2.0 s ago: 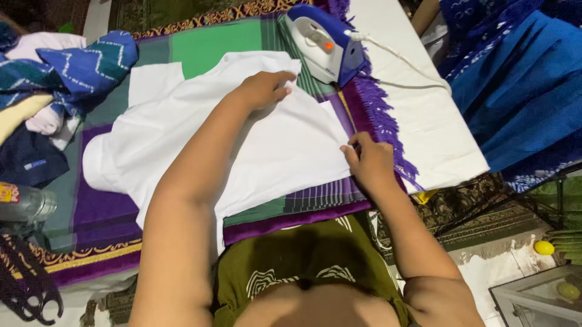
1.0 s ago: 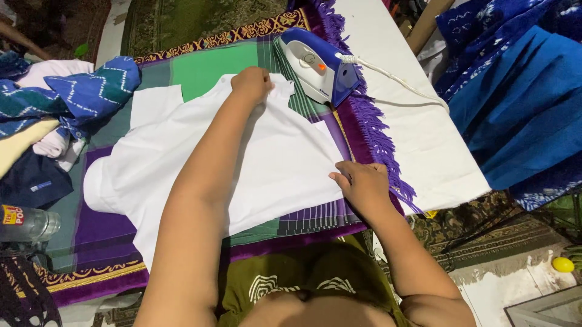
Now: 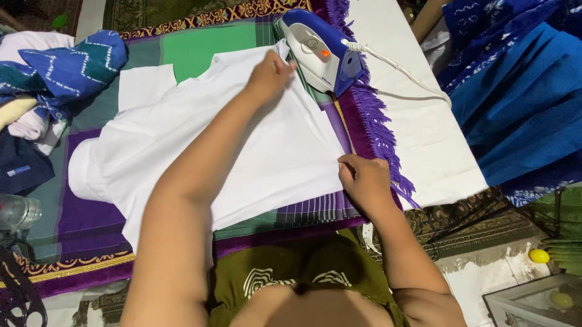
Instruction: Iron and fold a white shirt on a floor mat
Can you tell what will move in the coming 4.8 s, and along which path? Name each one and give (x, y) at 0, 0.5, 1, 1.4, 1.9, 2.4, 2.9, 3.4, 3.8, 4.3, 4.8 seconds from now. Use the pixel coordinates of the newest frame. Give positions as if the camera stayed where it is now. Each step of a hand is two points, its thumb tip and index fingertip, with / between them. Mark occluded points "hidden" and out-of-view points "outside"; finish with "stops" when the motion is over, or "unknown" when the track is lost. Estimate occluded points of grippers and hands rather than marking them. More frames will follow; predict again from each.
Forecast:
white short-sleeved shirt: (238, 145) (205, 140) (203, 141) (204, 139) (206, 143) (212, 147) (205, 151) (207, 157) stops
blue and white iron: (322, 51) (322, 51) (322, 51) (322, 51) (322, 51) (342, 57) (393, 98) (365, 151) (365, 139) (358, 110) (228, 159)
left hand: (293, 64)/(281, 70) (326, 172)/(328, 128) (310, 138)/(322, 134) (309, 142)/(322, 135) (314, 184)/(326, 133) (316, 185)/(330, 133) (313, 133)/(324, 125) (253, 83)/(275, 71) (317, 162)/(313, 155) (341, 195)/(347, 187) (350, 249)/(354, 225)
right hand: (340, 167)/(340, 163) (337, 160)/(343, 146) (334, 192)/(320, 180) (341, 190)/(327, 180) (331, 68)/(336, 50) (337, 31)/(355, 21) (405, 75)/(422, 52) (362, 145)/(369, 115) (357, 128)/(370, 107) (359, 99)/(373, 72) (210, 160)/(209, 132)

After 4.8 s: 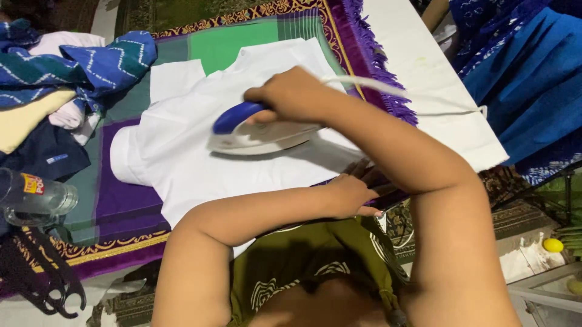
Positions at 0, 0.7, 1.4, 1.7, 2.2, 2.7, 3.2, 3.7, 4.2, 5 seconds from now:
white short-sleeved shirt: (241, 136) (241, 136) (241, 143) (238, 138) (237, 139) (232, 132) (232, 134) (229, 136) (227, 135) (231, 132)
blue and white iron: (264, 129) (337, 110) (309, 116) (305, 139) (338, 129) (296, 114) (237, 119) (212, 130) (200, 137) (190, 141)
left hand: (375, 217)/(377, 197) (207, 171)/(200, 153) (142, 153)/(115, 155) (129, 148)/(112, 152) (133, 153)/(127, 159) (121, 147)/(127, 147) (136, 162)/(131, 160) (141, 190)/(130, 161) (130, 172)/(134, 162) (130, 168)/(128, 161)
right hand: (253, 125)/(249, 101) (332, 93)/(342, 85) (285, 107)/(306, 88) (286, 138)/(307, 117) (312, 128)/(340, 105) (269, 111)/(295, 92) (212, 120)/(231, 100) (185, 131)/(206, 111) (170, 141)/(190, 119) (159, 148)/(176, 125)

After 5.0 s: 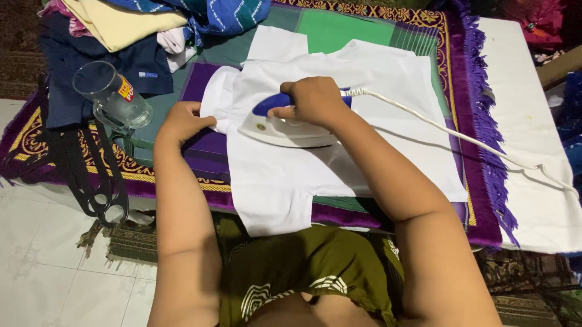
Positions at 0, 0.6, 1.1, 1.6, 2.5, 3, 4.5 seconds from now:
blue and white iron: (291, 121) (283, 128) (275, 136) (346, 170) (338, 127) (287, 127) (343, 174)
left hand: (214, 122)/(213, 114) (215, 106)/(206, 110) (214, 102)/(207, 105) (212, 103)/(205, 107) (213, 100)/(205, 100) (210, 97)/(205, 100) (202, 102)/(197, 106)
right hand: (270, 117)/(289, 101) (266, 127)/(286, 109) (258, 144)/(273, 121) (346, 179)/(355, 154) (326, 129)/(333, 89) (264, 123)/(282, 99) (327, 180)/(343, 154)

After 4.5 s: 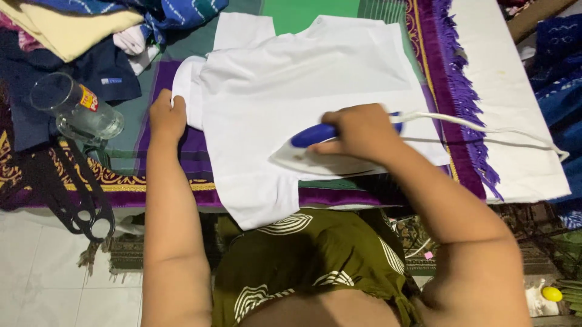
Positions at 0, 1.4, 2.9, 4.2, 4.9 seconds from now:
blue and white iron: (327, 150) (399, 144) (269, 110) (239, 123) (272, 110)
left hand: (177, 96)/(173, 101) (176, 100)/(174, 104) (195, 98)/(172, 103) (185, 92)/(171, 98) (184, 92)/(170, 99)
right hand: (311, 157)/(326, 130) (395, 147)/(409, 123) (248, 113)/(266, 88) (225, 131)/(235, 101) (251, 113)/(274, 92)

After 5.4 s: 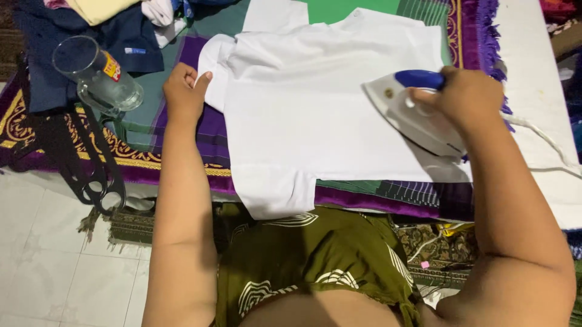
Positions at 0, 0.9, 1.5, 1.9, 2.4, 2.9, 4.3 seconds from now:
white short-sleeved shirt: (326, 102) (361, 96) (360, 94) (362, 96) (350, 102) (343, 100) (343, 29)
blue and white iron: (423, 109) (491, 63) (483, 36) (499, 27) stops
left hand: (210, 75)/(196, 81) (217, 82)/(203, 86) (219, 84)/(202, 89) (230, 94)/(206, 88) (243, 104)/(229, 90) (240, 99)/(237, 76) (249, 33)/(228, 8)
right hand: (405, 99)/(442, 89) (485, 36)/(521, 41) (477, 11)/(509, 17) (472, 18)/outside (436, 107)/(453, 101) (431, 109)/(446, 95) (372, 69)/(374, 40)

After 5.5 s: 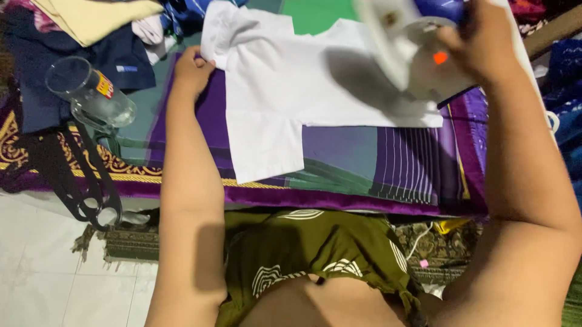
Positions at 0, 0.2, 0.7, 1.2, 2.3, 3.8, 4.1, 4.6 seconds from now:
blue and white iron: (423, 47) (325, 129) (273, 125) (272, 135) (280, 148) (372, 139) stops
left hand: (215, 63)/(207, 50) (211, 60)/(204, 50) (180, 45)/(176, 40) (175, 40)/(175, 38) (183, 45)/(183, 40) (204, 67)/(196, 62) (207, 74)/(195, 67) (206, 78)/(190, 69)
right hand: (432, 37)/(456, 6) (324, 111)/(315, 91) (255, 126)/(251, 99) (257, 138)/(247, 111) (262, 149)/(259, 118) (371, 138)/(364, 107) (374, 135)/(366, 107) (368, 134)/(359, 109)

